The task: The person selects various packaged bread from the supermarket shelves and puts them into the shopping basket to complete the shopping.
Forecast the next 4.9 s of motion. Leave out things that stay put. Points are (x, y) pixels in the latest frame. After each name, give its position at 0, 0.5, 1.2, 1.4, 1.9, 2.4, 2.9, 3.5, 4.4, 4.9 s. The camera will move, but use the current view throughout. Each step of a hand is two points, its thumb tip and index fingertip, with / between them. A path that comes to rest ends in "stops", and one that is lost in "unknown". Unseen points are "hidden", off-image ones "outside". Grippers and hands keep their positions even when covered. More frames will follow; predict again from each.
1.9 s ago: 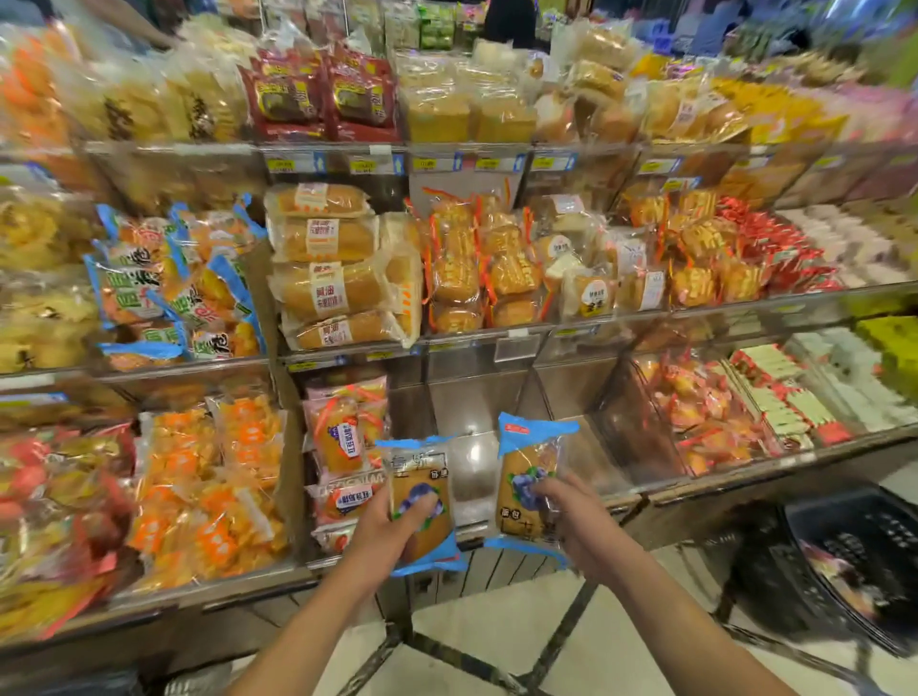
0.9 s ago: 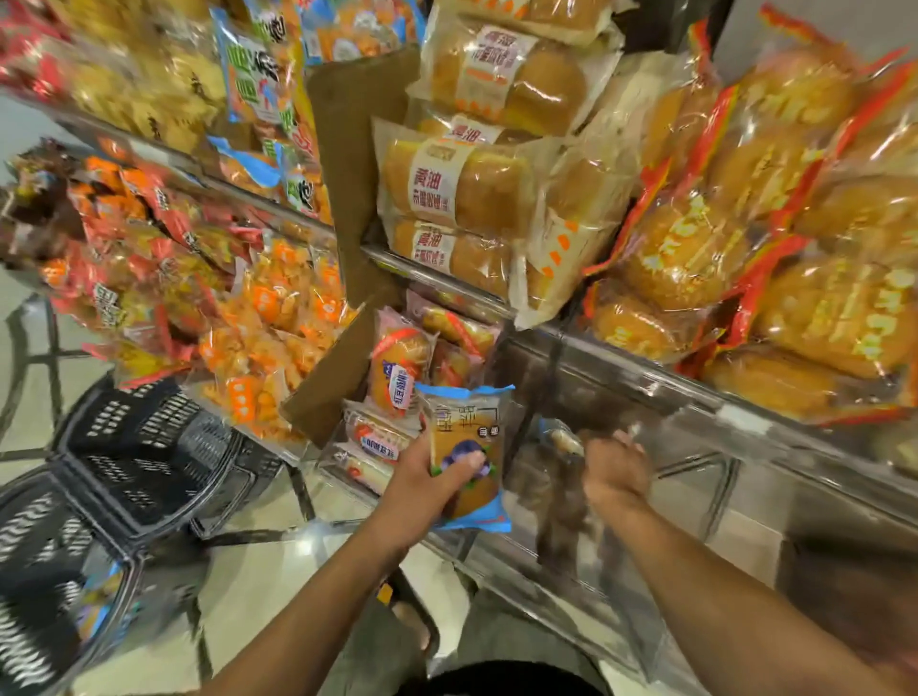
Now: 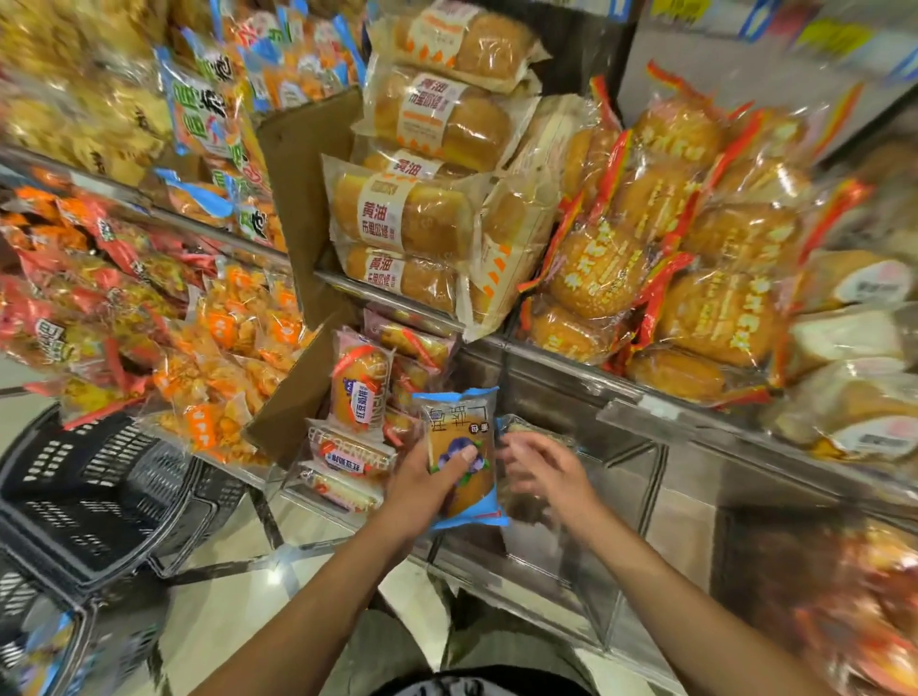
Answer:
blue-edged blueberry bread packet: (462, 456) (547, 471) (520, 450) (521, 451) (508, 461) hidden hidden hidden hidden hidden
left hand: (470, 448)/(471, 430) (487, 471)/(467, 423) (469, 489)/(469, 430) (471, 492)/(470, 431) (453, 485)/(453, 429) (128, 503)/(102, 428) outside outside outside outside
right hand: (510, 450)/(501, 442) (553, 501)/(561, 468) (531, 467)/(538, 440) (529, 469)/(536, 436) (516, 457)/(520, 427) (214, 426)/(220, 341) outside outside (28, 684)/(52, 663) (29, 680)/(33, 673)

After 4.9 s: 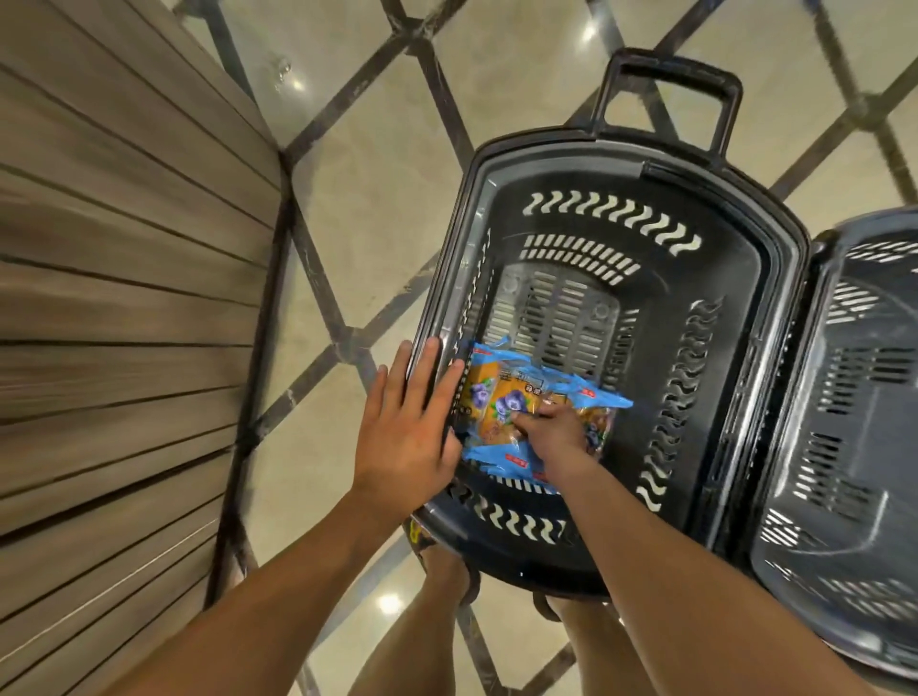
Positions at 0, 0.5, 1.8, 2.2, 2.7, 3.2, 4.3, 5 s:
blue-edged blueberry bread packet: (509, 413) (523, 429) (450, 460) (452, 462) (593, 567) hidden hidden hidden
blue-edged blueberry bread packet: hidden hidden (531, 426) (540, 431) outside hidden hidden hidden
left hand: (446, 433)/(447, 362) (471, 435)/(474, 373) (452, 453)/(444, 435) (459, 454)/(448, 438) (657, 555)/(594, 504) unknown
right hand: (518, 420)/(528, 423) (534, 440)/(538, 439) (527, 428)/(557, 425) (523, 441)/(538, 433) (898, 499)/(832, 440) unknown

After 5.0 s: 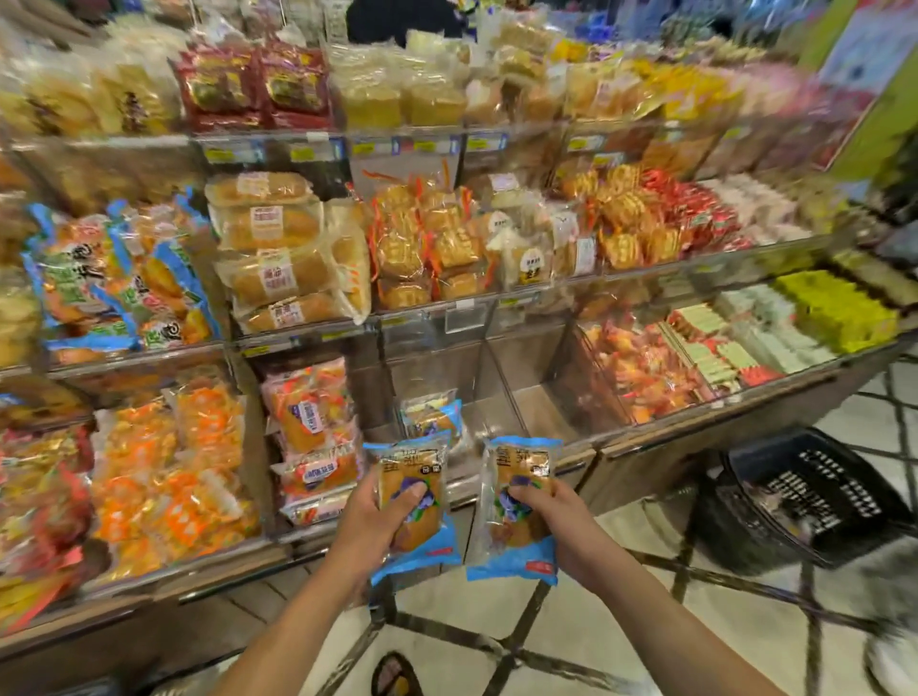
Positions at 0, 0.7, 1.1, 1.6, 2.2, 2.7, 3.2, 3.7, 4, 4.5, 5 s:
blue-edged blueberry bread packet: (413, 507) (382, 447) (384, 464) (386, 465) (418, 410) (441, 446) (441, 473) (441, 468) (444, 468) (444, 468) hidden
blue-edged blueberry bread packet: (518, 508) (447, 394) (429, 432) (427, 437) (427, 437) (427, 437) (427, 437) (427, 437) (427, 437) hidden hidden
left hand: (417, 491)/(414, 474) (382, 425)/(377, 413) (383, 436)/(375, 427) (386, 432)/(373, 426) (416, 378)/(407, 383) (412, 447)/(387, 426) (416, 454)/(390, 431) (414, 456)/(386, 431) (392, 449)/(369, 424) (178, 609)/(117, 570) outside
right hand: (508, 493)/(507, 484) (449, 399)/(446, 393) (440, 447)/(425, 433) (437, 441)/(425, 421) (430, 397)/(423, 387) (448, 432)/(444, 424) (444, 451)/(437, 442) (435, 438)/(432, 431) (411, 395)/(406, 394) (220, 486)/(193, 463) outside

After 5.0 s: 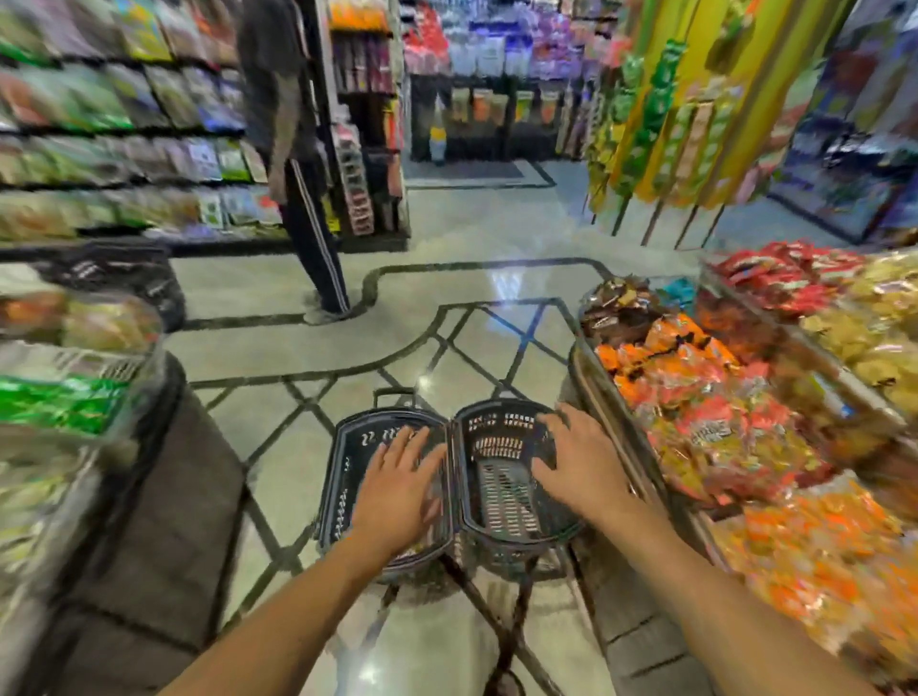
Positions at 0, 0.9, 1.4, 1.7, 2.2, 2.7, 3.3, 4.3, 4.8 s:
blue-edged blueberry bread packet: hidden (396, 479) (412, 520) (415, 524) (368, 503) (316, 506) (310, 513) (354, 392) (470, 395)
blue-edged blueberry bread packet: hidden (365, 532) (365, 532) (365, 532) (365, 532) (366, 531) (365, 539) (408, 402) (521, 429)
left hand: (440, 496)/(442, 441) (359, 485)/(357, 469) (372, 527)/(369, 507) (371, 525)/(370, 513) (371, 491)/(374, 495) (323, 490)/(320, 495) (315, 495)/(314, 506) (365, 376)/(364, 386) (492, 381)/(485, 395)
right hand: (532, 459)/(541, 414) (401, 479)/(412, 483) (402, 525)/(422, 526) (399, 530)/(423, 527) (363, 510)/(374, 498) (364, 520)/(371, 526) (358, 535)/(366, 534) (404, 401)/(402, 394) (522, 408)/(518, 418)

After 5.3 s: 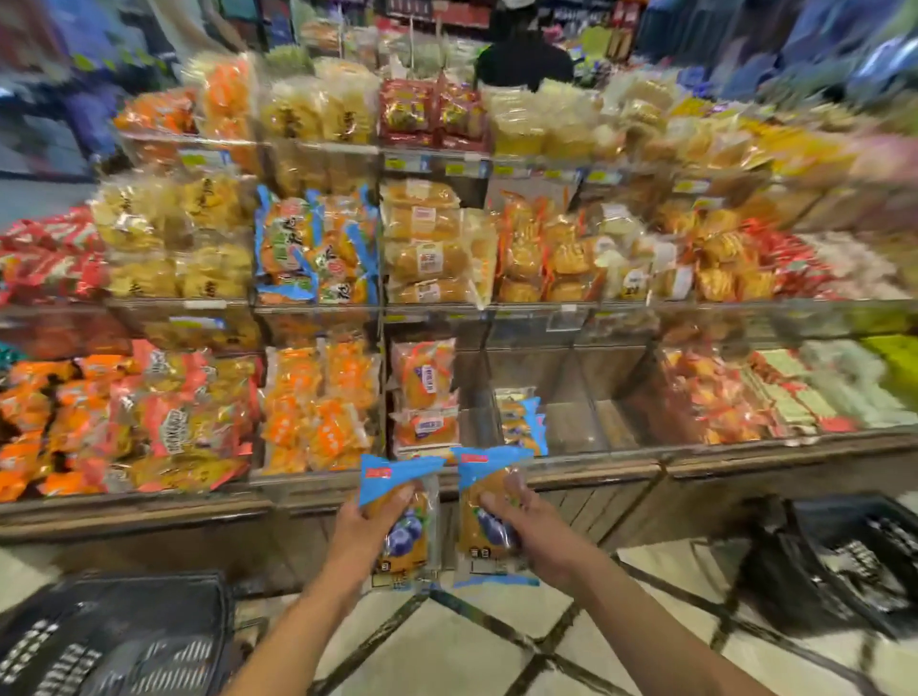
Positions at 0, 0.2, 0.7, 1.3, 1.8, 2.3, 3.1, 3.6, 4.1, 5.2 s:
blue-edged blueberry bread packet: (402, 522) (479, 483) (482, 400) (478, 400) (493, 387) (520, 377) (511, 384) (510, 386) (514, 382) hidden
blue-edged blueberry bread packet: (492, 517) (563, 485) (565, 383) (516, 421) (520, 406) (520, 406) (520, 406) (520, 406) (520, 406) hidden
left hand: (412, 493)/(409, 497) (488, 453)/(482, 456) (489, 377)/(488, 380) (476, 386)/(474, 388) (490, 370)/(488, 375) (516, 363)/(510, 364) (501, 403)/(476, 391) (507, 408)/(491, 393) (508, 404)/(489, 387) outside
right hand: (482, 505)/(487, 501) (549, 469)/(549, 457) (566, 394)/(568, 385) (532, 450)/(522, 440) (519, 405)/(518, 402) (532, 392)/(525, 384) (522, 397)/(526, 379) (528, 389)/(536, 385) (522, 392)/(531, 397) (41, 552)/outside

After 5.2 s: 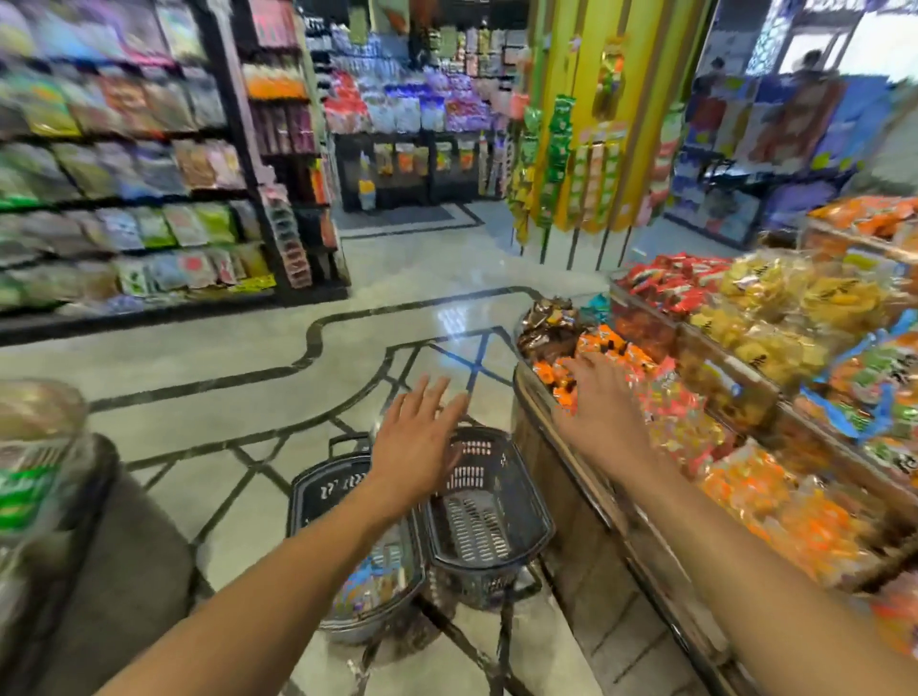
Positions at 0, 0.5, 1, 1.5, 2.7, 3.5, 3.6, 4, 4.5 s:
blue-edged blueberry bread packet: hidden (379, 587) (379, 587) (356, 594) (341, 561) (269, 580) (269, 583) (269, 585) (275, 560)
blue-edged blueberry bread packet: hidden (341, 617) (341, 617) (341, 617) (341, 617) (341, 617) (341, 619) (346, 622) (338, 560)
left hand: (464, 447)/(462, 392) (326, 371)/(318, 336) (312, 462)/(304, 442) (308, 557)/(305, 537) (320, 541)/(309, 533) (266, 555)/(264, 565) (265, 557)/(263, 567) (263, 561)/(263, 566) (270, 536)/(267, 540)
right hand: (557, 410)/(565, 366) (376, 328)/(377, 296) (346, 428)/(350, 412) (359, 574)/(363, 568) (350, 542)/(346, 543) (329, 572)/(331, 578) (329, 577)/(333, 584) (332, 578)/(331, 589) (333, 521)/(328, 522)

